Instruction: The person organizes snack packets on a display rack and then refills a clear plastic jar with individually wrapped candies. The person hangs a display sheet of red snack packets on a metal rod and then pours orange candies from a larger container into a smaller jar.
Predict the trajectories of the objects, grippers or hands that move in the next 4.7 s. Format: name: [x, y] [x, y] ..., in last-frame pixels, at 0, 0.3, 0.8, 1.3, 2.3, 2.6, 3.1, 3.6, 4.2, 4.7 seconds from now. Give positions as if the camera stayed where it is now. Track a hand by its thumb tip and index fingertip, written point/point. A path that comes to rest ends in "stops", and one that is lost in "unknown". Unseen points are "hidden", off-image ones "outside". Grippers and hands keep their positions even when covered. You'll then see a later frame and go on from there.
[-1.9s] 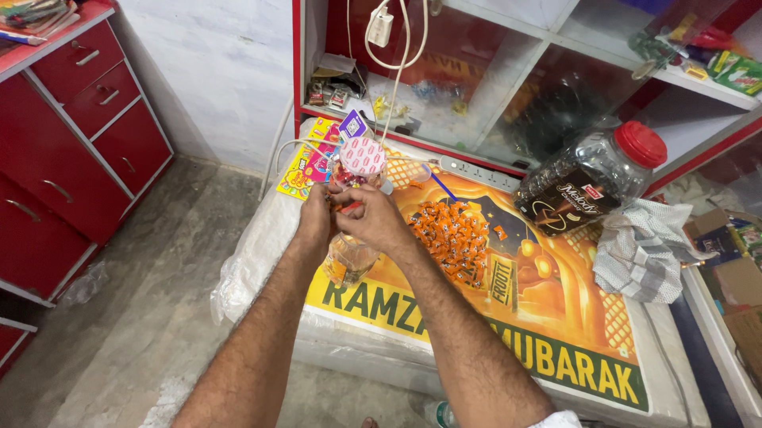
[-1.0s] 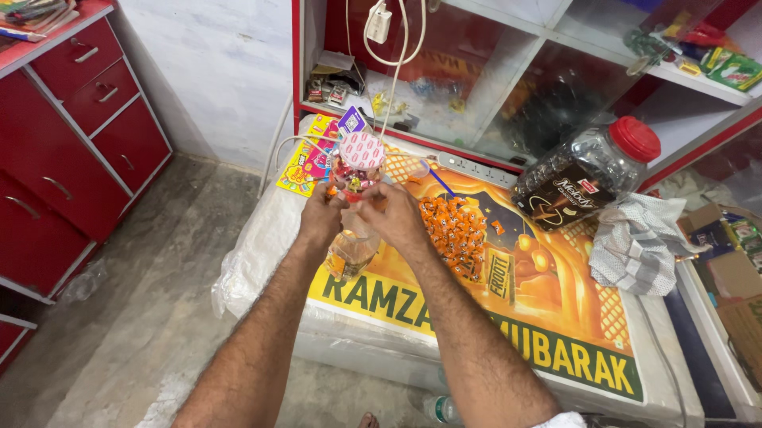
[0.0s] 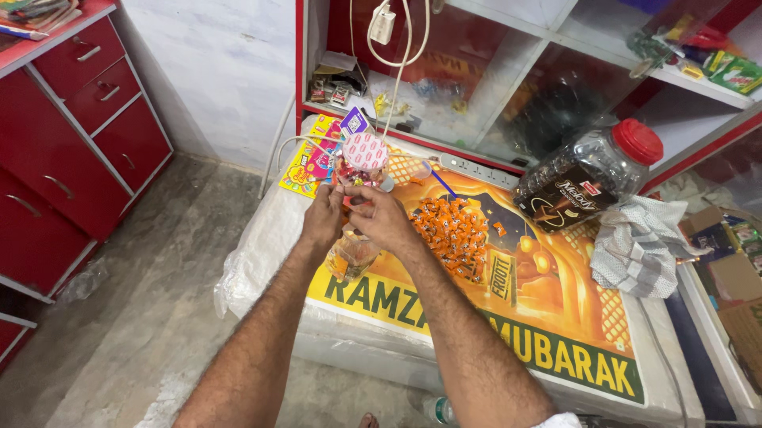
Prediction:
handful of orange wrapped candies: [345, 201] [350, 206] [355, 205] [361, 204] [357, 210] [353, 211] [369, 204] [420, 217] hidden hidden
left hand: [342, 188]/[343, 194] [354, 191]/[340, 169] [358, 191]/[350, 171] [354, 188]/[352, 183] [336, 166]/[350, 177] [329, 163]/[351, 171] [363, 182]/[362, 188] [417, 196]/[420, 191] [436, 255]/[419, 229] [432, 233]/[424, 234]
right hand: [353, 215]/[346, 195] [354, 217]/[356, 209] [356, 213]/[362, 208] [373, 211]/[374, 204] [366, 216]/[367, 207] [345, 227]/[342, 210] [369, 229]/[366, 203] [414, 217]/[417, 202] [439, 264]/[458, 236] [437, 237]/[435, 232]

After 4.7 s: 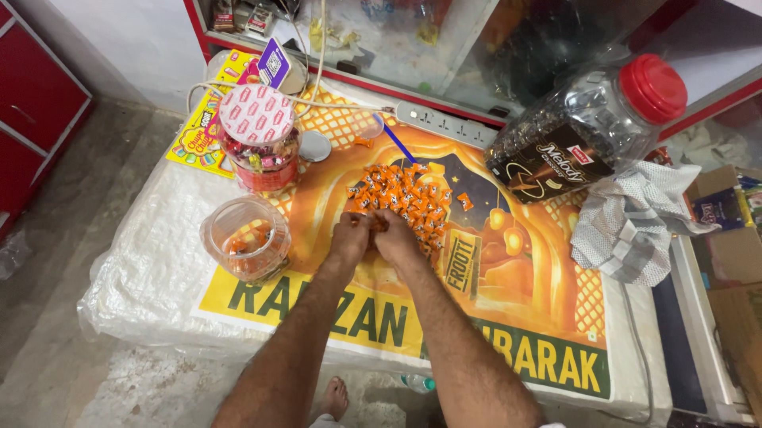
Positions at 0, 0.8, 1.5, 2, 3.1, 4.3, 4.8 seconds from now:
handful of orange wrapped candies: [375, 221] [374, 200] [267, 204] [252, 207] [240, 214] [246, 216] [243, 209]
left hand: [369, 219]/[362, 218] [366, 192]/[370, 187] [249, 179]/[261, 175] [249, 183]/[270, 180] [236, 199]/[230, 196] stops
right hand: [372, 225]/[371, 217] [388, 191]/[379, 189] [304, 164]/[294, 165] [289, 153]/[289, 153] [258, 195]/[254, 189] [265, 205]/[261, 194] [254, 200]/[281, 186]

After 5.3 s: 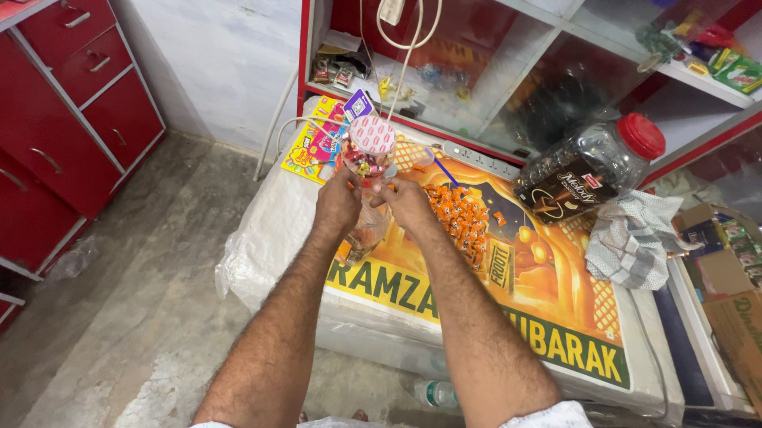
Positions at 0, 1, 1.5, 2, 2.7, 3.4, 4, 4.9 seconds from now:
handful of orange wrapped candies: [370, 188] [369, 192] [365, 189] [363, 191] [360, 191] [364, 186] [361, 183] [344, 179]
left hand: [358, 187]/[353, 184] [358, 186]/[354, 184] [359, 187]/[355, 183] [359, 188]/[355, 184] [354, 184]/[353, 182] [347, 173]/[348, 171] [345, 173]/[348, 172] [353, 172]/[350, 177]
right hand: [377, 186]/[377, 190] [372, 198]/[374, 187] [375, 196]/[377, 192] [366, 195]/[379, 195] [364, 209]/[361, 186] [354, 202]/[352, 178] [357, 197]/[356, 181] [377, 183]/[380, 184]

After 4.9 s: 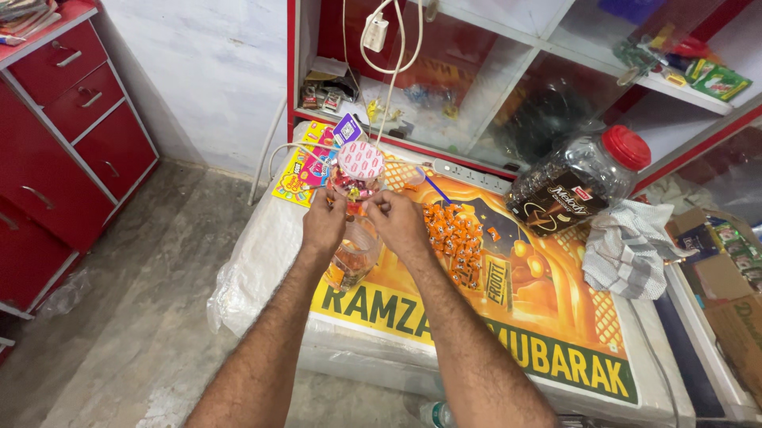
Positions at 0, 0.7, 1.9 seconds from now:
left hand: [342, 195]/[340, 200] [347, 199]/[344, 197] [360, 204]/[360, 201]
right hand: [367, 205]/[370, 206] [352, 216]/[357, 206] [353, 220]/[343, 195]

